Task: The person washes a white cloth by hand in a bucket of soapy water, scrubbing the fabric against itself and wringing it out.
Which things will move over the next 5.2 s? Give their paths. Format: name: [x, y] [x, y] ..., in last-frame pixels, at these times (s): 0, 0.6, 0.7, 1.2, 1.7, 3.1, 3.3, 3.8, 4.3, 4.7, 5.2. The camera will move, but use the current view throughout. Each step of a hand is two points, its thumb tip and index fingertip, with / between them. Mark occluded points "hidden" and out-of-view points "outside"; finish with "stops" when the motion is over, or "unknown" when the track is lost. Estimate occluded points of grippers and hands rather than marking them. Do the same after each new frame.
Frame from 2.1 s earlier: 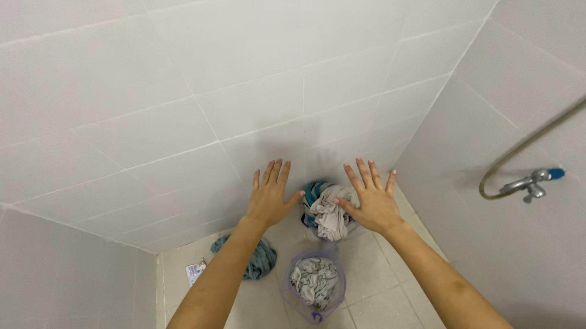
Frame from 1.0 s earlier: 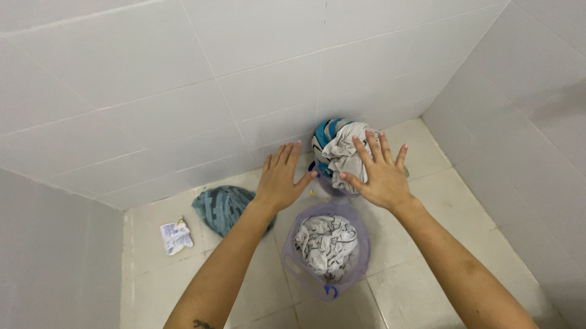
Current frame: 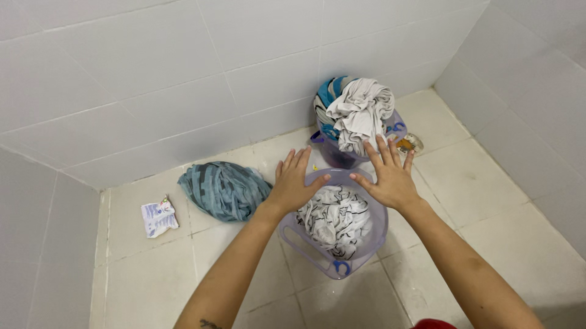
white cloth with black line pattern: [335, 220] [334, 224] [335, 224] [333, 229] [333, 237] [348, 234] [347, 222] [331, 228] stops
translucent purple wash basin: [334, 224] [334, 224] [334, 224] [334, 224] [334, 224] [334, 224] [334, 224] [334, 224] [334, 224] [334, 224] [332, 242]
left hand: [327, 180]/[306, 148] [339, 238]/[318, 207] [337, 248]/[319, 208] [338, 259]/[322, 209] [338, 250]/[320, 221] [347, 229]/[328, 228] [339, 209]/[324, 215] [312, 202]/[339, 204] [331, 210]/[349, 219] [340, 209]/[331, 200] [322, 224]/[316, 216]
right hand: [352, 178]/[367, 142] [340, 241]/[348, 201] [341, 244]/[347, 200] [342, 252]/[341, 208] [340, 246]/[338, 213] [373, 220]/[366, 214] [390, 205]/[380, 200] [339, 225]/[339, 217] [334, 211]/[340, 223] [358, 209]/[363, 210] [373, 218]/[374, 210]

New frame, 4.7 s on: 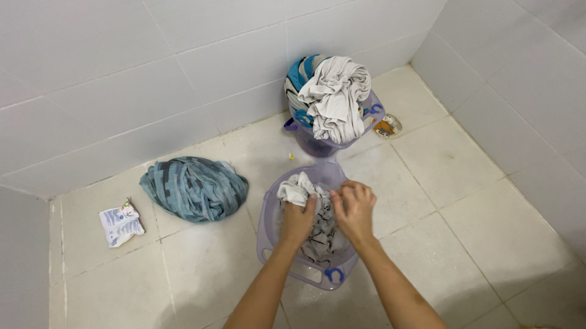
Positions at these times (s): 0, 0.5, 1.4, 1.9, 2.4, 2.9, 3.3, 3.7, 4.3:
white cloth with black line pattern: [311, 216] [309, 219] [263, 227] [262, 216] [278, 226] [269, 229] [271, 225] [271, 229] [273, 230]
translucent purple wash basin: [310, 224] [311, 227] [265, 236] stops
left hand: [315, 195]/[305, 186] [298, 211]/[291, 203] [248, 222]/[241, 216] [262, 197]/[265, 198] [248, 220]/[234, 209] [279, 257]/[255, 214] [279, 259]/[263, 215] [273, 263]/[261, 223] [269, 268]/[264, 237]
right hand: [333, 194]/[338, 195] [349, 202]/[350, 193] [289, 218]/[293, 200] [294, 222]/[285, 210] [326, 182]/[321, 185] [300, 222]/[281, 195] [301, 245]/[272, 203] [297, 251]/[279, 213] [296, 238]/[293, 231]

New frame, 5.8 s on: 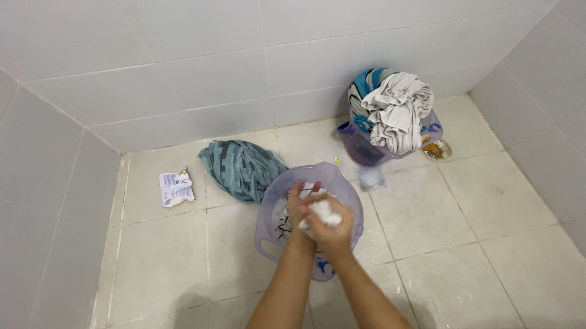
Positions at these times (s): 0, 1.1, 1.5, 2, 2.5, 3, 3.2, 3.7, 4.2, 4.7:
white cloth with black line pattern: [307, 214] [305, 204] [319, 204] [310, 212] [314, 213] [325, 203] [314, 212] [305, 213] [319, 218] [317, 221]
left hand: [292, 184]/[306, 187] [291, 157]/[299, 170] [267, 176]/[286, 175] [300, 194]/[313, 207] [298, 180]/[304, 189] [279, 177]/[286, 180] [295, 184]/[322, 190] [299, 196]/[316, 206] [307, 176]/[305, 194] [323, 190]/[306, 184]
right hand: [303, 209]/[307, 202] [318, 239]/[317, 219] [382, 187]/[362, 162] [309, 206]/[312, 216] [328, 193]/[334, 180] [362, 189]/[355, 173] [316, 211]/[317, 186] [316, 201]/[314, 207] [326, 192]/[335, 171] [323, 232]/[324, 220]

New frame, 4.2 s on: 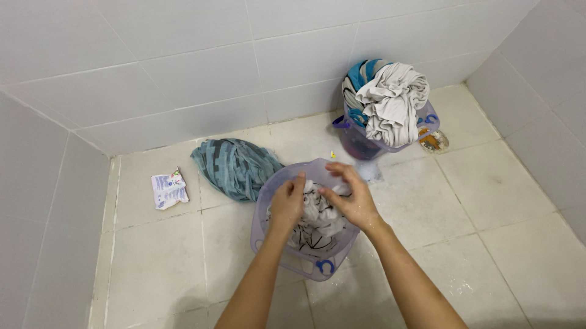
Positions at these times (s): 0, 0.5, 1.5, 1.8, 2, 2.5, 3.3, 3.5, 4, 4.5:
white cloth with black line pattern: [316, 216] [315, 218] [330, 185] [319, 193] [311, 214] [308, 210] [318, 210] [310, 211] [281, 203] [318, 189]
left hand: [302, 173]/[302, 191] [319, 187]/[302, 181] [248, 178]/[255, 180] [276, 170]/[303, 165] [292, 175]/[303, 184] [301, 182]/[322, 198] [300, 201]/[299, 204] [289, 187]/[293, 193] [239, 125]/[260, 137] [245, 167]/[270, 170]
right hand: [322, 189]/[331, 167] [321, 229]/[322, 217] [420, 142]/[398, 124] [330, 198]/[331, 159] [294, 235]/[295, 217] [312, 191]/[311, 198] [328, 182]/[330, 154] [333, 206]/[321, 190] [314, 237]/[311, 214] [391, 165]/[385, 144]

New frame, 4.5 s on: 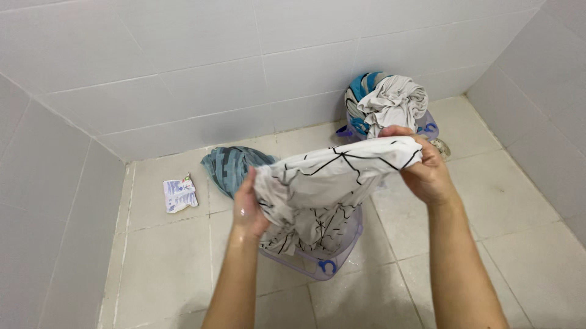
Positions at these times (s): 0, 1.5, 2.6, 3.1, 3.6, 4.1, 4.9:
white cloth with black line pattern: [320, 187] [325, 214] [312, 218] [331, 205] [321, 200] [316, 211] [319, 214]
left hand: [252, 167]/[276, 170] [285, 175]/[302, 183] [298, 187]/[304, 188] [330, 225]/[328, 207] [274, 195]/[292, 187] [309, 202]/[320, 202] [294, 189]/[288, 174]
right hand: [389, 164]/[384, 145] [346, 206]/[346, 200] [308, 215]/[314, 173] [353, 195]/[346, 186] [369, 171]/[357, 150] [303, 221]/[305, 224] [345, 193]/[350, 187]

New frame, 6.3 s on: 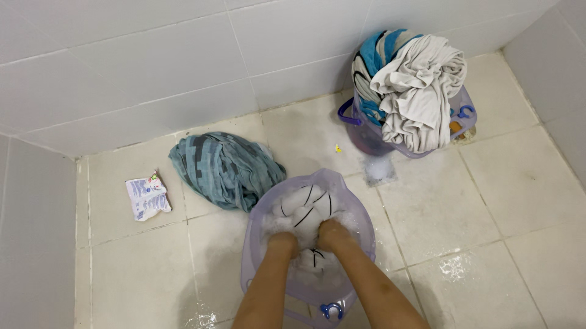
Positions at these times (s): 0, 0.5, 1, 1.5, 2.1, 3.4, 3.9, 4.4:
white cloth with black line pattern: [309, 227] [308, 224] [311, 232] [332, 245] [308, 258] [298, 264] [286, 249] [317, 269]
left hand: [298, 270]/[289, 229] [300, 267]/[291, 237] [302, 253]/[298, 220] [303, 264]/[295, 249] [272, 227]/[306, 227] [269, 227]/[288, 222] [232, 238]/[266, 233] [204, 225]/[238, 209]
right hand: [319, 259]/[321, 220] [318, 254]/[322, 228] [328, 252]/[323, 233] [403, 262]/[398, 231] [287, 289]/[291, 283] [342, 237]/[357, 221] [312, 289]/[314, 232] [439, 242]/[435, 222]

